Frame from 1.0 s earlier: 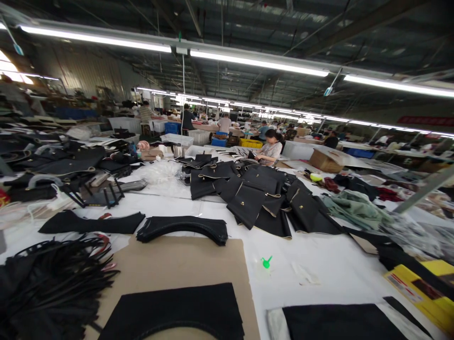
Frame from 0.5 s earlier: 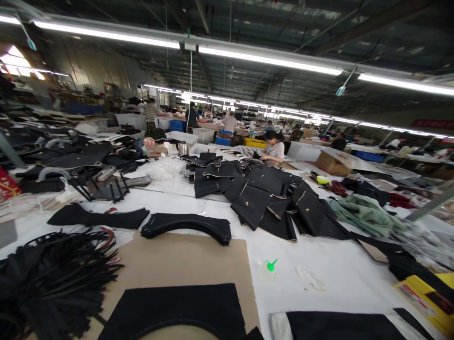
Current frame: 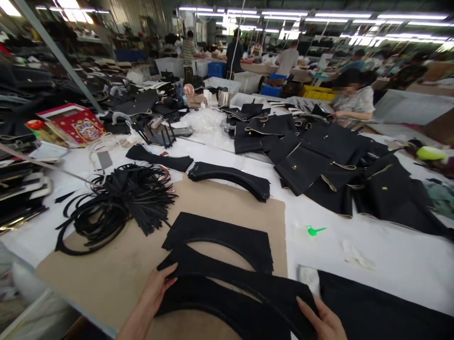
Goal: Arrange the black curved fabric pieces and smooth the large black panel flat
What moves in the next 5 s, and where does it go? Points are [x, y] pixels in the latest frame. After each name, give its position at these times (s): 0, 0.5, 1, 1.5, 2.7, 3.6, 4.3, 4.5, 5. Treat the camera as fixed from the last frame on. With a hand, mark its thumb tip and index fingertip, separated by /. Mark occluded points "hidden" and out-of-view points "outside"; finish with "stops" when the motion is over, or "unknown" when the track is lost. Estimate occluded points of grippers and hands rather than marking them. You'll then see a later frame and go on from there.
black curved fabric piece: [238, 278] [230, 277] [219, 232] [221, 231] [221, 230] [223, 232] [223, 232] [220, 230] [221, 239]
left hand: [179, 263]/[175, 258] [177, 258]/[175, 257] [176, 233]/[172, 236] [171, 235]/[170, 236] [192, 241]/[196, 232] [195, 245]/[201, 236] [194, 243]/[197, 234] [195, 242]/[197, 233] [202, 320]/[213, 311]
right hand: [295, 298]/[289, 290] [281, 297]/[280, 297] [263, 254]/[265, 255] [262, 255]/[265, 261] [268, 256]/[268, 259] [267, 254]/[271, 250] [265, 255]/[264, 253] [268, 257]/[265, 253] [222, 312]/[218, 300]

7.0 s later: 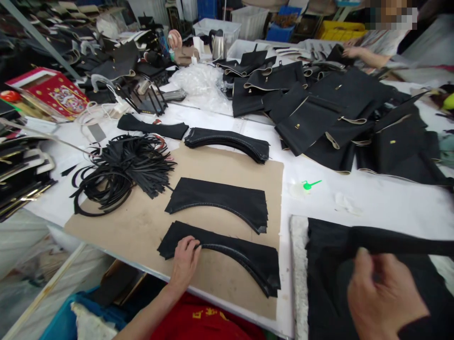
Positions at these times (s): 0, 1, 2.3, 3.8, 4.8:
black curved fabric piece: hidden [226, 244] [229, 235] [217, 195] hidden
left hand: [200, 246]/[201, 244] [194, 236]/[193, 231] [181, 225]/[182, 220] [175, 202]/[171, 204] [176, 202]/[170, 203]

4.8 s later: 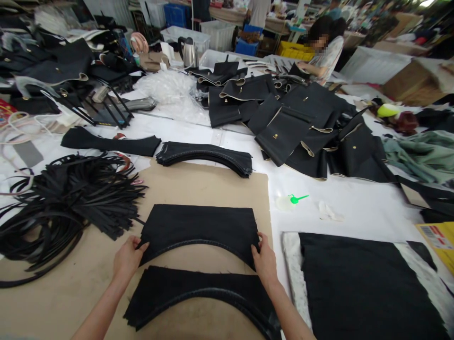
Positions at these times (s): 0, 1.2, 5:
stack of black curved fabric pieces: [200, 225] [204, 226] outside
left hand: [146, 242]/[139, 244] [150, 235]/[142, 237] outside
right hand: [256, 246]/[258, 234] [254, 232]/[259, 229] outside

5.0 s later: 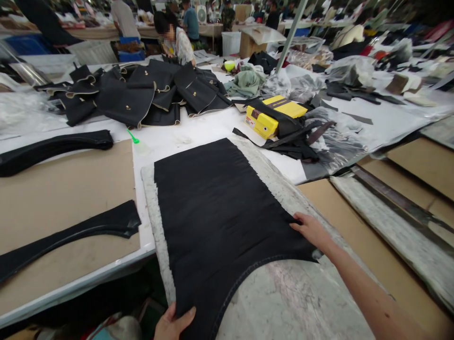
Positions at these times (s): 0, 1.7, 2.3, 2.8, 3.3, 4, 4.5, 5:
stack of black curved fabric pieces: [238, 255] [248, 255] [248, 254] [242, 257] [236, 253] [238, 256] [238, 261] [244, 259]
left hand: [197, 303]/[193, 297] [187, 298]/[184, 305] [172, 291]/[177, 286] [171, 267]/[173, 260] [169, 265]/[170, 258] [168, 262]/[170, 253] [164, 262]/[166, 253] [164, 260]/[163, 251]
right hand: [294, 224]/[298, 224] [183, 290]/[196, 284] [191, 290]/[193, 292] [196, 289]/[198, 291] [216, 276]/[219, 279] [212, 293]/[209, 297] [193, 303]/[184, 299] [184, 296]/[177, 290]

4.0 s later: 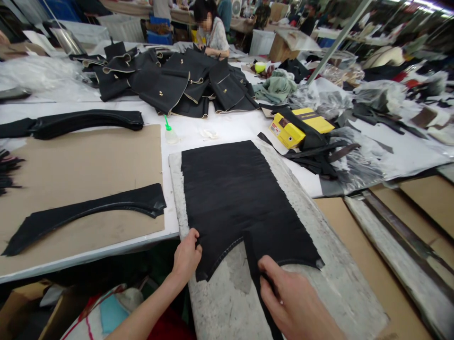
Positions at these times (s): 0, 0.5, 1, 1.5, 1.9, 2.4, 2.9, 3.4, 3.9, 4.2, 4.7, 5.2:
stack of black curved fabric pieces: [266, 253] [258, 257] [260, 257] [254, 258] [261, 248] [257, 252] stops
left hand: [196, 247]/[198, 239] [193, 246]/[195, 238] [192, 244]/[192, 236] [197, 247]/[201, 246] [216, 275]/[227, 267] [219, 309]/[231, 293] [222, 306]/[231, 291] [219, 310]/[228, 298] [218, 309]/[227, 299] [213, 308]/[222, 296] [223, 301]/[232, 289] [223, 300]/[231, 288]
right hand: [263, 279]/[258, 282] [229, 285]/[218, 281] [212, 279]/[203, 272] [206, 283]/[203, 275] [240, 264]/[235, 265] [292, 259]/[290, 249] [301, 257]/[298, 247] [310, 259]/[308, 249] [311, 255]/[307, 243] [310, 251]/[305, 238] [305, 238]/[303, 230] [305, 237]/[303, 234]

